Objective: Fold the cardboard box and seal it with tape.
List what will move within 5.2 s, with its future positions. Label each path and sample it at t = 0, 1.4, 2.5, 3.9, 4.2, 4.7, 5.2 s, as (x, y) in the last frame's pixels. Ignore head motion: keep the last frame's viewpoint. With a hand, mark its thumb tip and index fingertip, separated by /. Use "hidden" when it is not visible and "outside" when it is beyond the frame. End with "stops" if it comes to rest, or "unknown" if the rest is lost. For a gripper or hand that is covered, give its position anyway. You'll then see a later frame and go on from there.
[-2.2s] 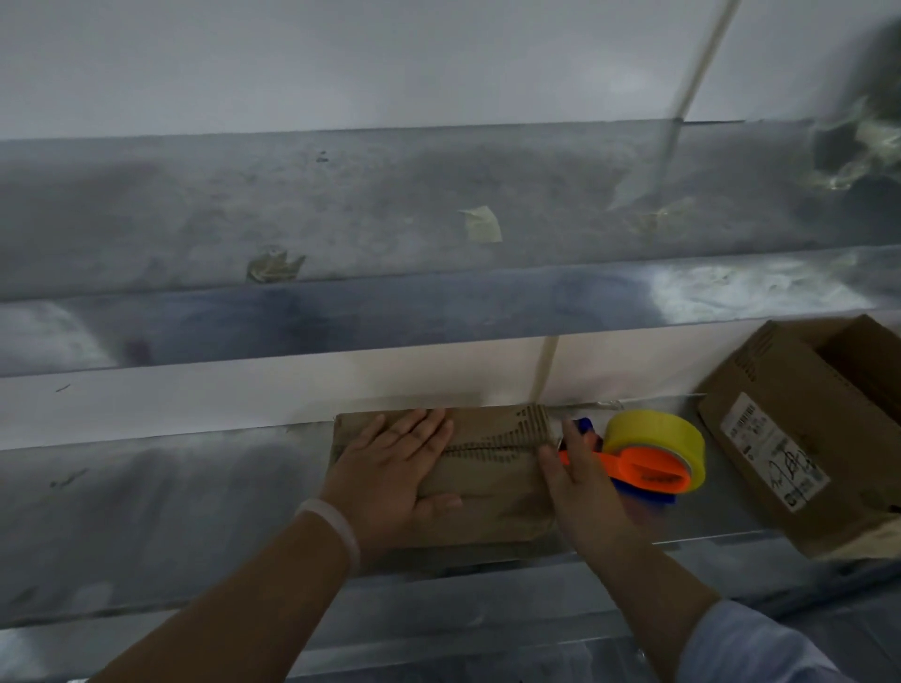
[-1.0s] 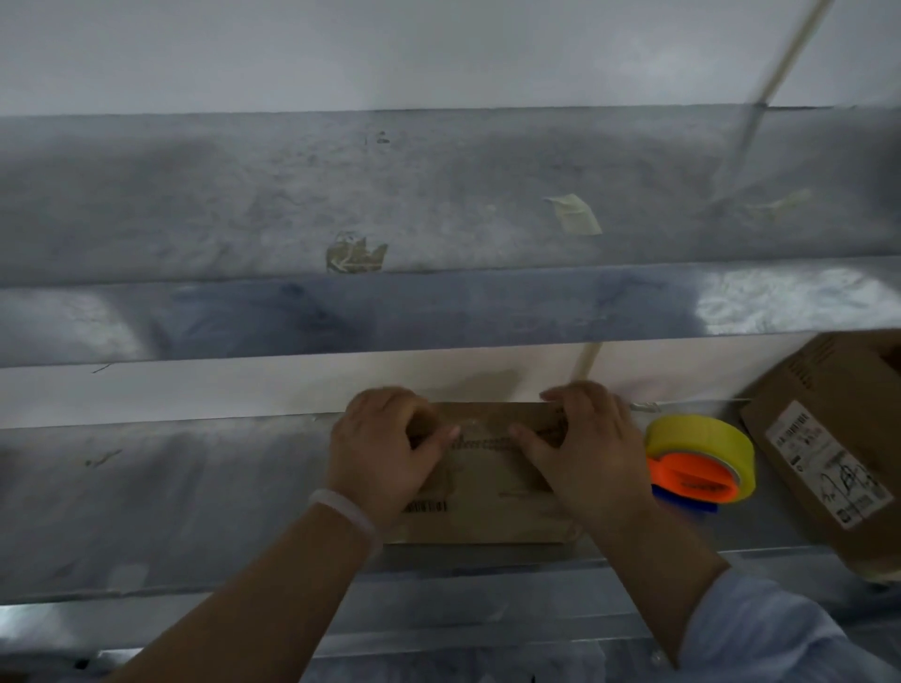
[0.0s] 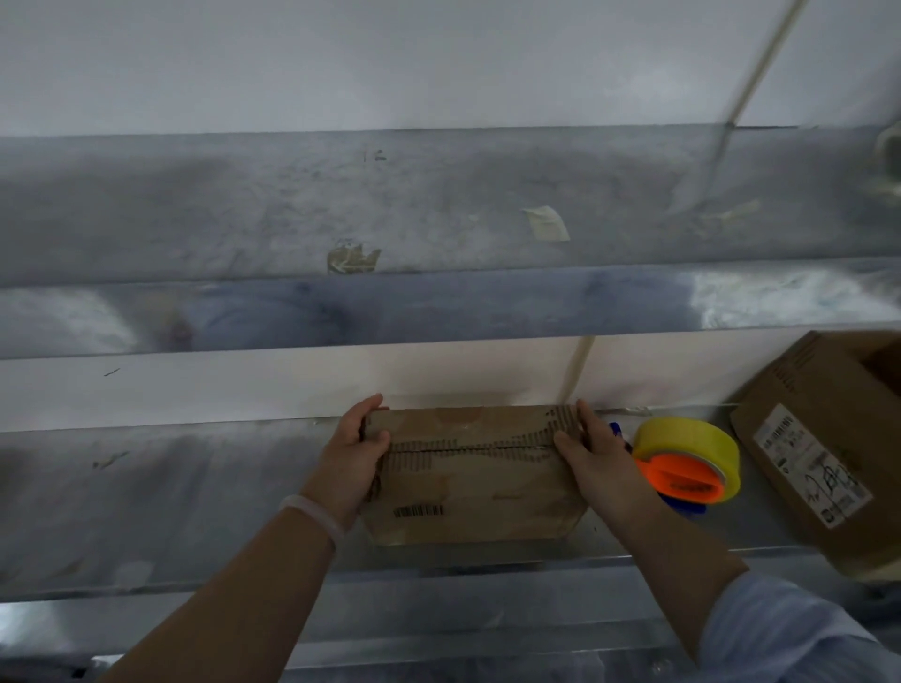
small brown cardboard box: (474, 475) (514, 481) (514, 481) (514, 481) (514, 481) (514, 481) (514, 472)
orange and blue tape dispenser with yellow roll: (679, 465) (675, 460) (801, 494) (776, 554) (723, 550) (715, 544) (773, 536)
left hand: (384, 429)/(386, 394) (693, 446)/(701, 468) (715, 527)/(722, 505) (460, 543)/(475, 565) (450, 551)/(467, 575) (477, 531)/(471, 512) (576, 559)/(561, 532)
right hand: (556, 427)/(572, 392) (703, 444)/(686, 427) (852, 454)/(815, 464) (788, 550)/(727, 488) (725, 543)/(679, 514) (716, 541)/(673, 515) (778, 538)/(728, 501)

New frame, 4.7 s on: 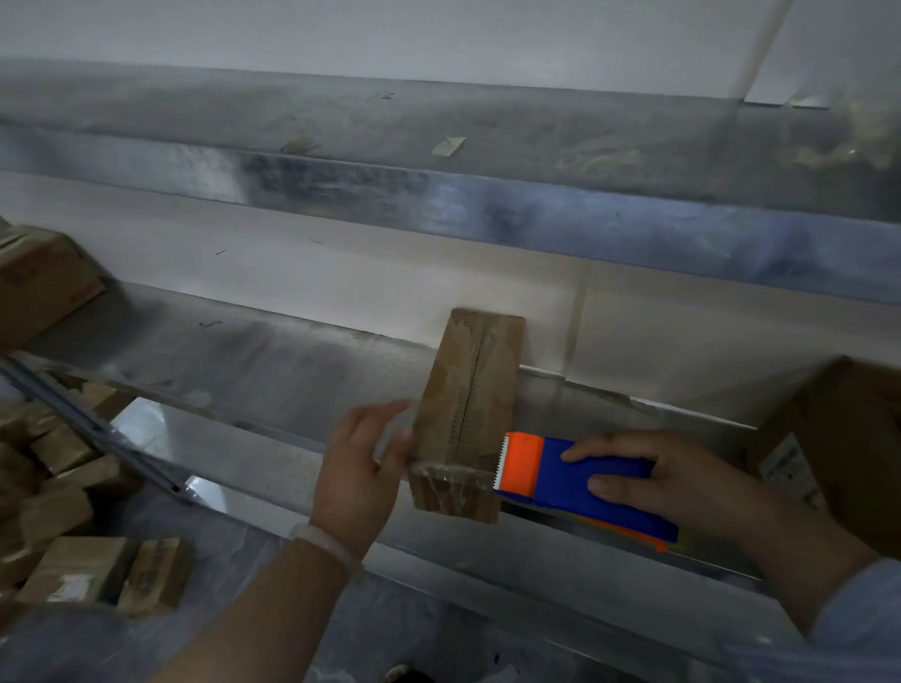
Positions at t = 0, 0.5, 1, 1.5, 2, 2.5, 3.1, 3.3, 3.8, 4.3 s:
orange and blue tape dispenser with yellow roll: (586, 484) (644, 496) (592, 504) (640, 437) (660, 448) (641, 457) stops
left hand: (406, 421)/(411, 411) (480, 472)/(480, 452) (481, 472)/(481, 454) (480, 472)/(480, 453) (484, 468)/(482, 449) (483, 471)/(483, 452) (481, 471)/(480, 450) (473, 475)/(472, 447) (427, 463)/(442, 437) (438, 463)/(447, 445)
right hand: (589, 483)/(564, 454) (651, 501)/(620, 459) (567, 492)/(551, 451) (649, 455)/(634, 398) (641, 499)/(620, 459) (524, 441)/(528, 431) (516, 448)/(498, 434) (511, 449)/(517, 421) (486, 472)/(485, 438) (463, 465)/(463, 439)

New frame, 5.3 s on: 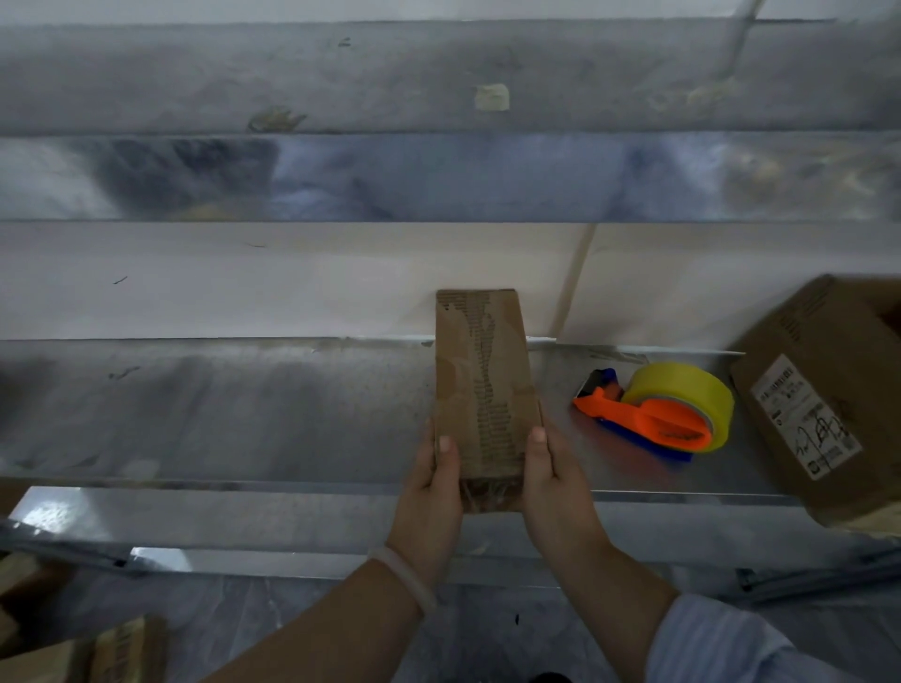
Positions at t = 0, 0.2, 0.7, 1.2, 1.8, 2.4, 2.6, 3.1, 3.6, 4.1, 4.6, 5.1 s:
small brown cardboard box: (484, 399) (484, 401) (462, 444) (454, 418) (465, 413) (466, 400) stops
orange and blue tape dispenser with yellow roll: (657, 410) (657, 410) (657, 410) (657, 410) (657, 410) (652, 410) (658, 410) (670, 420) (693, 396) (713, 454) (679, 475) (638, 477)
left hand: (453, 435)/(461, 412) (449, 434)/(460, 412) (376, 388)/(367, 369) (360, 397)/(336, 356) (472, 486)/(435, 409) (620, 426)/(609, 377) (665, 401)/(670, 431) (676, 422)/(675, 415) (638, 414)/(666, 407) (612, 372)/(618, 396) (576, 441)/(592, 445) (531, 460)/(553, 456)
right hand: (530, 428)/(518, 400) (503, 428)/(501, 400) (533, 435)/(534, 401) (523, 400)/(538, 356) (490, 458)/(508, 407) (678, 397)/(685, 365) (674, 407)/(675, 378) (752, 410)/(709, 404) (755, 379)/(685, 381) (769, 437)/(718, 381) (754, 490)/(704, 423) (707, 485)/(655, 421)

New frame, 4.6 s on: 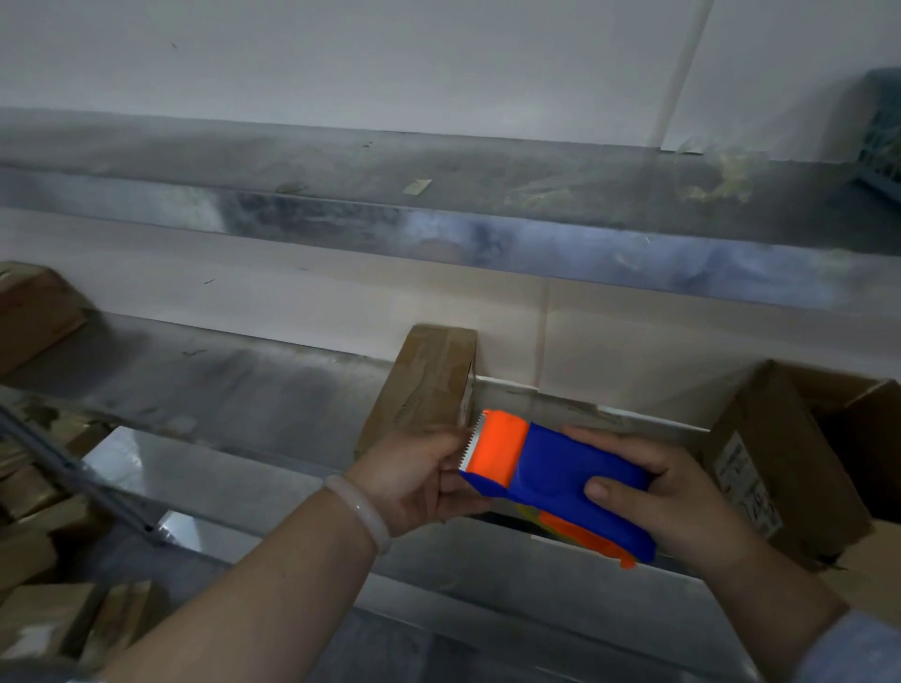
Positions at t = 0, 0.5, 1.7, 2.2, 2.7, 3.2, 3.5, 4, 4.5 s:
orange and blue tape dispenser with yellow roll: (559, 484) (524, 479) (552, 464) (512, 467) (523, 469) (507, 467) (507, 466) (537, 470) (536, 503)
left hand: (482, 442)/(498, 450) (446, 450)/(469, 455) (390, 409)/(399, 417) (363, 425)/(366, 433) (345, 436)/(348, 441) (355, 440)/(377, 445) (354, 421)/(353, 399) (430, 454)/(431, 443) (431, 456)/(432, 446)
right hand: (591, 491)/(569, 436) (552, 478)/(531, 427) (577, 477)/(549, 432) (540, 485)/(508, 440) (543, 482)/(517, 443) (524, 471)/(500, 446) (524, 470)/(501, 446) (557, 480)/(534, 449) (517, 513)/(499, 471)

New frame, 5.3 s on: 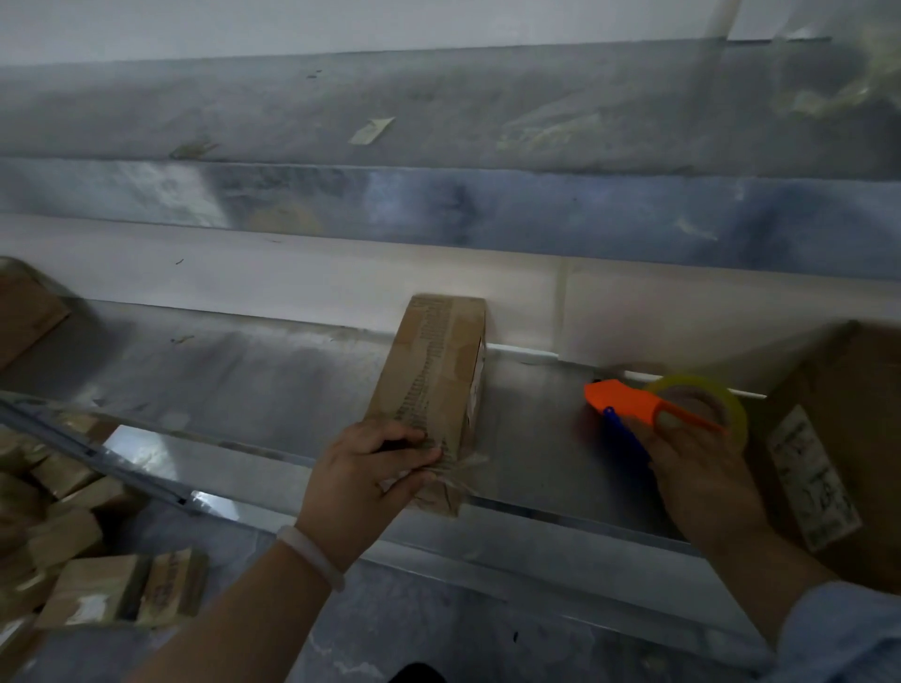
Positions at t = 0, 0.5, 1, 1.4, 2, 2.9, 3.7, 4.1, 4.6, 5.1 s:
orange and blue tape dispenser with yellow roll: (664, 423) (638, 445) (620, 445) stops
left hand: (435, 467)/(438, 446) (426, 469)/(437, 449) (415, 468)/(431, 449) (413, 466)/(429, 450) (380, 474)/(414, 448) (367, 466)/(374, 431) (391, 440)/(389, 412) (378, 448)/(370, 398) (371, 441)/(396, 431) (383, 448)/(397, 428)
right hand: (673, 462)/(647, 418) (607, 508)/(614, 477) (453, 438)/(478, 426) (465, 441)/(483, 435) (431, 472)/(434, 431) (434, 478)/(432, 431) (410, 435)/(419, 413) (421, 430)/(429, 412) (427, 431)/(431, 413) (402, 440)/(423, 411)

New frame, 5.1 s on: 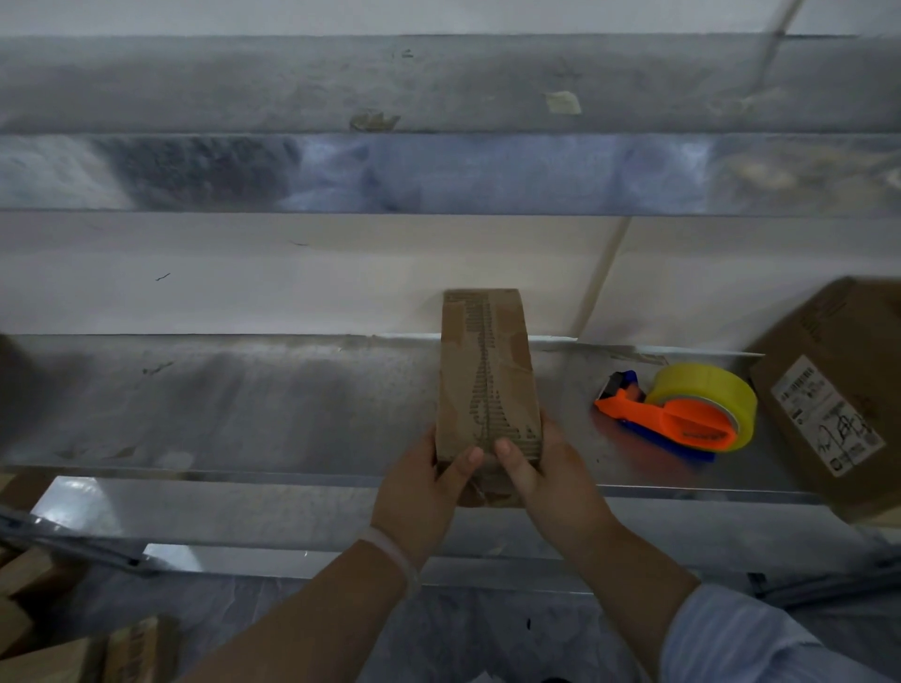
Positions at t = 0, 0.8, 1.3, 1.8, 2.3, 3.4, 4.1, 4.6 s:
small brown cardboard box: (487, 394) (486, 393) (494, 452) (469, 425) (473, 420) (468, 412) (470, 414) (480, 413)
left hand: (481, 445)/(480, 424) (445, 425)/(474, 427) (382, 367)/(364, 350) (370, 369)/(393, 385) (382, 348)/(395, 373) (410, 405)/(399, 364) (389, 392)/(358, 356) (394, 400)/(377, 375)
right hand: (497, 434)/(501, 403) (528, 417)/(505, 414) (567, 430)/(549, 425) (554, 382)/(569, 357) (547, 368)/(561, 352) (528, 394)/(546, 349) (551, 388)/(569, 351) (552, 391)/(559, 351)

